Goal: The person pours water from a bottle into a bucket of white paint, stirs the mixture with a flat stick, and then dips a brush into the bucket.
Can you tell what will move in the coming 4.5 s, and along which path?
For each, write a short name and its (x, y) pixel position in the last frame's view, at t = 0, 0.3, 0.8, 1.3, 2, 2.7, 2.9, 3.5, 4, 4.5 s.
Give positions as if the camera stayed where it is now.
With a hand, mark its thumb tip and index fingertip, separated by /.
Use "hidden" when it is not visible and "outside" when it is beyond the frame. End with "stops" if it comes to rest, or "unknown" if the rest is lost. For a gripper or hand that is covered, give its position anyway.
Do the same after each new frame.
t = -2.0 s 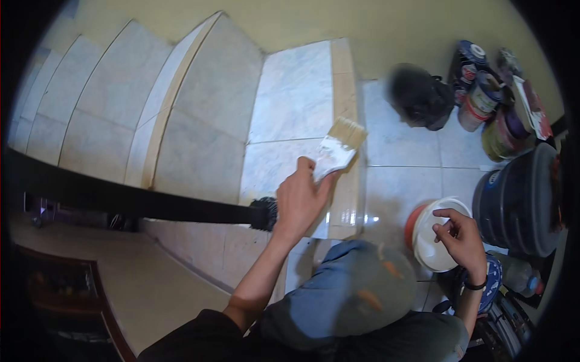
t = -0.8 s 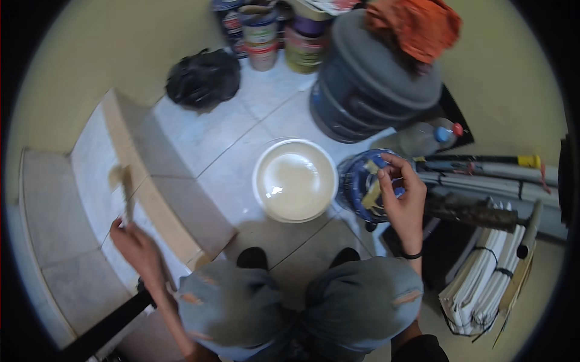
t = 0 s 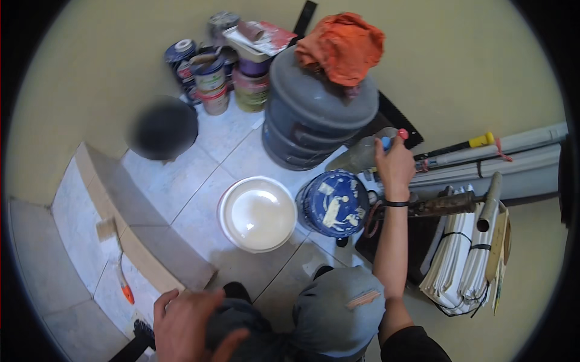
clear plastic water bottle with blue neck ring: (358, 157) (367, 157) (392, 184) (264, 251) (345, 223) (384, 156) (378, 171) (335, 247) (320, 247) (313, 246)
blue bottle cap: (386, 143) (402, 145) (473, 163) (320, 254) hidden hidden hidden (337, 199) stops
left hand: (234, 328)/(220, 293) (236, 324)/(220, 288) (279, 308)/(258, 169) (268, 295)/(250, 214) (322, 290)/(298, 214) (360, 236)/(328, 166) (345, 254)/(304, 178) (294, 353)/(299, 328) (289, 357)/(297, 332) (288, 355)/(297, 338)
right hand: (382, 141)/(398, 144) (396, 140)/(407, 146) (452, 139)/(460, 154) (274, 278)/(300, 212) (334, 212)/(346, 181) (347, 213)/(358, 176) (342, 223)/(355, 185) (327, 275)/(342, 226) (319, 272)/(325, 227) (317, 270)/(318, 227)

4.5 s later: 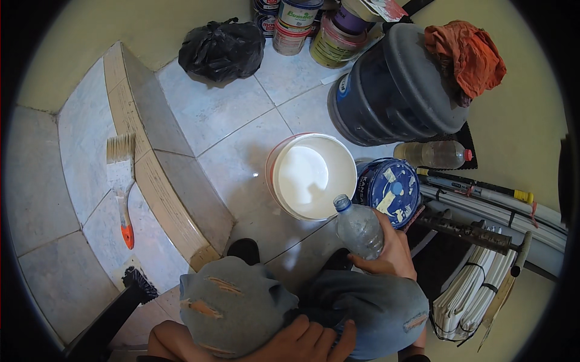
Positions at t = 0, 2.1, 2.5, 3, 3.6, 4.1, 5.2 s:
clear plastic water bottle with blue neck ring: (359, 229) (355, 243) (427, 255) (332, 35) (265, 70) (277, 76) (277, 76)
flat white stirring stick: (333, 77) (333, 77) (333, 77) (333, 77) (333, 77) (327, 78) (316, 79)
left hand: (323, 350)/(339, 333) outside/(331, 336) outside/(330, 341) (321, 359)/(332, 341) (312, 347)/(326, 324) (331, 334)/(341, 308) (321, 358)/(337, 328)
right hand: (355, 256)/(370, 211) (343, 260)/(378, 237) (417, 274)/(460, 231) (303, 45)/(360, 13) (247, 84)/(278, 47) (296, 95)/(300, 78) (331, 65)/(336, 57)

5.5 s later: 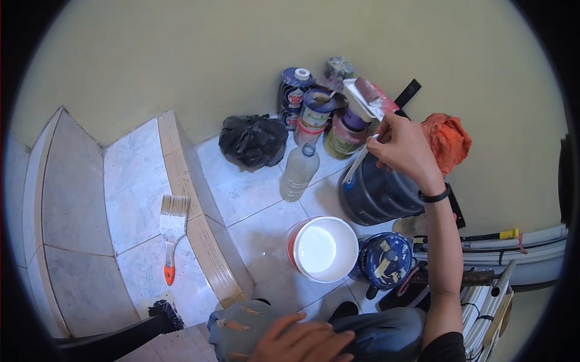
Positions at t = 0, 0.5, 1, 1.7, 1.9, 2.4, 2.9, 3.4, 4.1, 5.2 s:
flat white stirring stick: (359, 161) (333, 226) (244, 213) (331, 248) (326, 242) (330, 235) (326, 252) (316, 269) (329, 261) (326, 258)
left hand: (344, 358)/(348, 331) (321, 268)/(318, 248) (258, 203)/(263, 194) outside/(338, 337) outside/(339, 339) outside/(336, 340) outside/(337, 342) (320, 355)/(329, 331) stops
right hand: (373, 142)/(384, 142) (375, 172)/(371, 177) (297, 229)/(284, 215) (346, 249)/(348, 247) (335, 248)/(337, 248) (340, 242)/(340, 242) (337, 250)/(340, 250) (329, 269)/(329, 270) (339, 263)/(341, 262) (337, 258)/(342, 258)

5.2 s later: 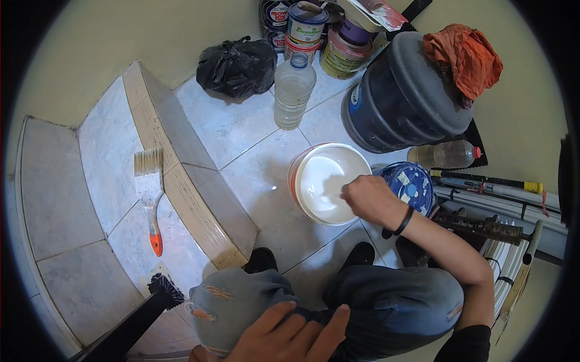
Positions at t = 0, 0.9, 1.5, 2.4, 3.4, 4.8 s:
flat white stirring stick: (335, 195) (322, 177) (321, 185) (350, 168) (315, 186) (324, 201)
left hand: (333, 336)/(343, 308) (335, 340)/(344, 309) (337, 342)/(345, 315) (337, 342)/(347, 312) (337, 343)/(347, 315) (326, 348)/(331, 312)
right hand: (348, 194)/(354, 193) (337, 186)/(340, 185) (334, 191)/(336, 190) (355, 173)/(361, 175) (326, 189)/(329, 189) (338, 200)/(344, 199)

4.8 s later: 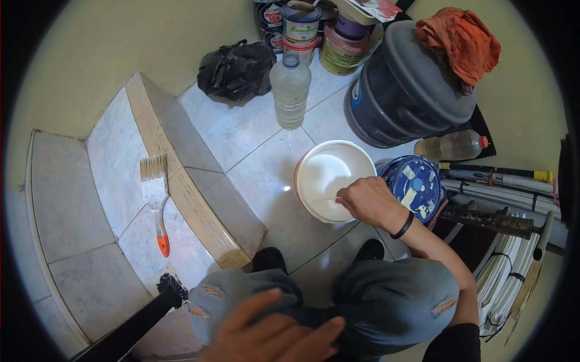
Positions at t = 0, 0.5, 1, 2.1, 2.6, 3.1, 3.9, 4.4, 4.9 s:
flat white stirring stick: (328, 199) (331, 197) (331, 196) (316, 199) (340, 169) (335, 185) (340, 171) (331, 187) (336, 191)
left hand: (317, 347)/(321, 310) (316, 145)/(295, 159) (323, 171)/(300, 162) (323, 158)/(298, 145) (329, 157)/(302, 145) (332, 154)/(306, 143) (339, 156)/(315, 146) (342, 156)/(318, 146) (339, 151)/(316, 141)
right hand: (342, 197)/(349, 196) (344, 198)/(347, 199) (345, 203)/(347, 204) (327, 207)/(326, 207) (348, 185)/(349, 188) (345, 188)/(349, 194) (351, 179)/(351, 182) (344, 196)/(345, 195) (348, 202)/(347, 201)

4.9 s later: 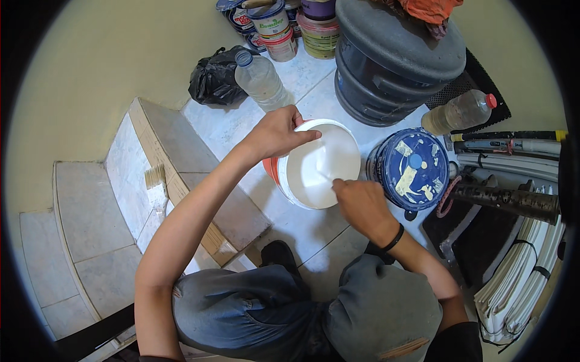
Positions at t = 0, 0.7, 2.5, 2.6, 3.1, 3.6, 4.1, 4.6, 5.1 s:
flat white stirring stick: (327, 178) (316, 186) (323, 179) (335, 156) (334, 174) (340, 159) (314, 184) (334, 145) (327, 152)
right hand: (341, 189)/(341, 188) (330, 195)/(334, 198) (339, 184)/(344, 186) (350, 167)/(351, 166) (346, 181)/(348, 182) (356, 171)/(355, 168) (328, 190)/(331, 192) (350, 159)/(353, 162) (341, 169)/(343, 171)

